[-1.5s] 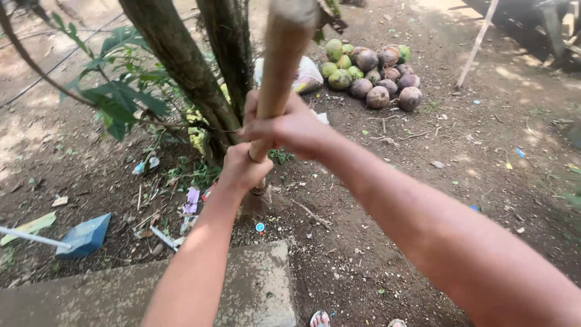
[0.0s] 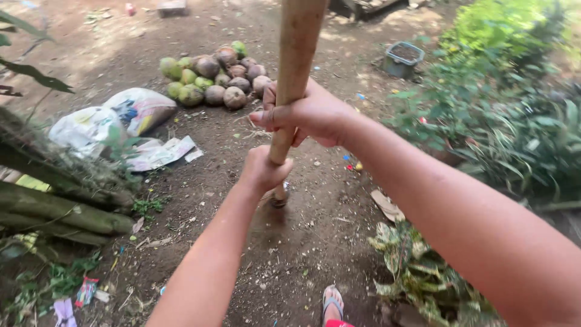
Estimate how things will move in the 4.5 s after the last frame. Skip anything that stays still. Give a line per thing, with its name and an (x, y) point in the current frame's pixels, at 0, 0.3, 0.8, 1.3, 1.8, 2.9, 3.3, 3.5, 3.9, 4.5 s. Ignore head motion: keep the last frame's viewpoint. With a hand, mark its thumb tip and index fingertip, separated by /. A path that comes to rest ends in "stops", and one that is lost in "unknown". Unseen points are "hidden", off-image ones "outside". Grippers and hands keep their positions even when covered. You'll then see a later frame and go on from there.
wooden-handled stick broom: (281, 150) (290, 192) (191, 219) (255, 180) (347, 124) (399, 79) (361, 57) (373, 41) (411, 46) (403, 37)
red bottle cap: (350, 167) (350, 167) (350, 167) (350, 167) (350, 167) (321, 158) (311, 154) (297, 161) (281, 168) (281, 168)
left hand: (290, 163)/(281, 162) (308, 203)/(305, 201) (208, 221)/(207, 213) (266, 188)/(267, 174) (350, 133)/(348, 129) (408, 101)/(413, 95) (352, 82)/(348, 79) (367, 65)/(363, 64) (416, 72)/(422, 63) (395, 59)/(397, 56)
right hand: (253, 118)/(272, 114) (242, 175)/(258, 167) (147, 222)/(174, 213) (233, 169)/(244, 159) (330, 103)/(341, 102) (390, 70)/(393, 69) (373, 23)/(378, 28) (381, 5)/(390, 9) (398, 39)/(403, 36) (406, 7)/(416, 12)

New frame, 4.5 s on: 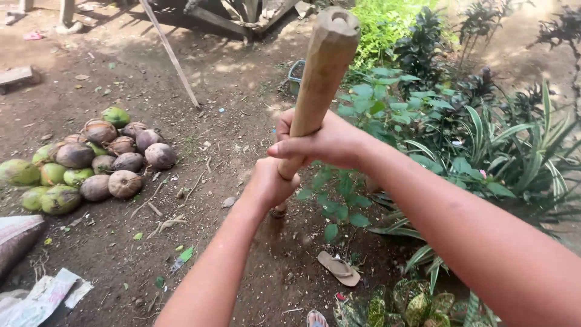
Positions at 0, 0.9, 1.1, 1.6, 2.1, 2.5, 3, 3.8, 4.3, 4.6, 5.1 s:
wooden-handled stick broom: (290, 163) (224, 184) (185, 211) (74, 273) outside (78, 273) (255, 189) (285, 143) (282, 141) (265, 114) (299, 128)
left hand: (294, 178)/(295, 167) (242, 186)/(235, 170) (232, 212)/(220, 191) (119, 267)/(117, 259) outside/(60, 326) (119, 257)/(112, 241) (282, 178)/(274, 190) (311, 139)/(301, 140) (298, 125)/(289, 131) (282, 83)/(276, 85) (308, 113)/(304, 112)
right hand: (271, 152)/(293, 147) (183, 188)/(200, 174) (162, 245)/(173, 231) outside/(4, 279) outside outside/(28, 270) (280, 244)/(280, 193) (266, 165)/(273, 161) (280, 154)/(280, 139) (254, 130)/(252, 121) (296, 137)/(298, 126)

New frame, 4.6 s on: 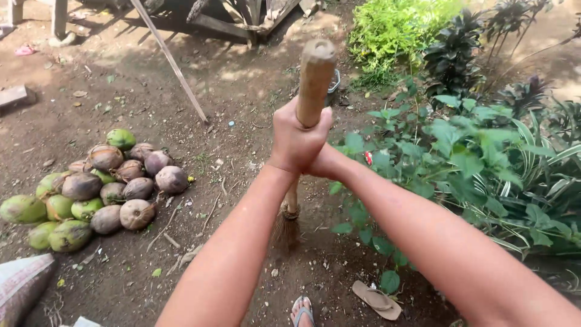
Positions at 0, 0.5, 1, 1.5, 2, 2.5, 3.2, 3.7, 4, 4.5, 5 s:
wooden-handled stick broom: (301, 145) (335, 153) (318, 118) (251, 156) (233, 231) (145, 290) (102, 322) outside (92, 296) (280, 199) (265, 112)
left hand: (330, 111)/(322, 112) (351, 139)/(347, 138) (338, 109)/(332, 104) (272, 150)/(264, 140) (244, 237)/(240, 225) (154, 294)/(148, 291) outside outside (66, 272)/(56, 275) (285, 173)/(286, 190) (283, 95)/(276, 86)
right hand: (284, 161)/(281, 149) (327, 160)/(328, 145) (297, 147)/(299, 140) (237, 200)/(229, 184) (223, 254)/(214, 239) (157, 317)/(144, 299) outside/(108, 320) outside (94, 323)/(72, 298) (278, 224)/(268, 201) (247, 137)/(245, 126)

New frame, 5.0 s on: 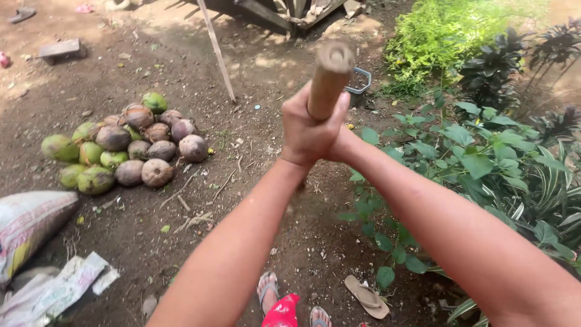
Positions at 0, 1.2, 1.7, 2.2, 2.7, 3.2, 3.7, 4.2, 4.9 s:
wooden-handled stick broom: (319, 111) (330, 43) (366, 9) (398, 24) outside (393, 1) outside (445, 14) (474, 13)
red and white wrapper: hidden hidden hidden (387, 71) (358, 49) (300, 84) (275, 99) stops
left hand: (347, 96)/(339, 86) (347, 25)/(341, 29) outside (414, 9)/(412, 3) outside outside outside (441, 39)/(438, 40) (467, 36)/(467, 35)
right hand: (293, 133)/(292, 122) (319, 68)/(320, 55) (340, 40)/(341, 30) (384, 46)/(389, 35) (385, 20)/(387, 12) (363, 34)/(366, 28) (394, 18)/(400, 10) outside outside

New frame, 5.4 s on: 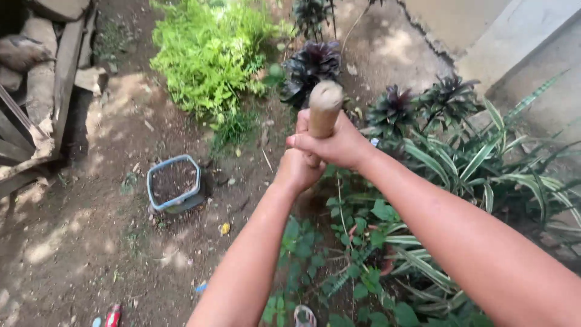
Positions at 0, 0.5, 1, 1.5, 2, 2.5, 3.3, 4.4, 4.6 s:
wooden-handled stick broom: (316, 150) (296, 159) (282, 164) (182, 235) (77, 326) outside (128, 209) (220, 67) (242, 47)
left hand: (322, 163)/(319, 153) (325, 165)/(321, 148) (298, 166)/(291, 158) (210, 229)/(202, 223) (119, 311)/(115, 302) outside/(63, 319) (174, 200)/(169, 194) (241, 83)/(236, 77) (263, 70)/(258, 62)
right hand: (290, 142)/(307, 142) (275, 172)/(285, 169) (243, 149)/(263, 149) (116, 242)/(139, 233) outside outside (28, 217)/(47, 208) (185, 54)/(197, 48) (211, 47)/(220, 38)

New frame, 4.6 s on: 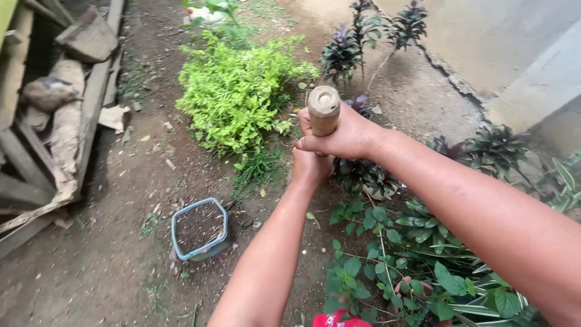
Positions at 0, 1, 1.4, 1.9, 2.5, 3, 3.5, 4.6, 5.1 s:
wooden-handled stick broom: (322, 132) (382, 93) (395, 89) (400, 72) (413, 60) (389, 81) (407, 46) (386, 83) (363, 60)
left hand: (335, 148)/(327, 137) (382, 110)/(374, 105) (406, 93)/(404, 91) (402, 89)/(394, 82) (410, 82)/(402, 77) (381, 106)/(376, 101) (411, 78)/(409, 71) (383, 103)/(379, 98) (359, 85)/(355, 73)
right hand: (300, 149)/(312, 137) (377, 66)/(390, 65) (388, 82)/(397, 80) (394, 41)/(406, 41) (415, 18)/(423, 20) (397, 44)/(404, 47) (398, 43)/(406, 40) (395, 43)/(401, 46) (348, 54)/(357, 48)

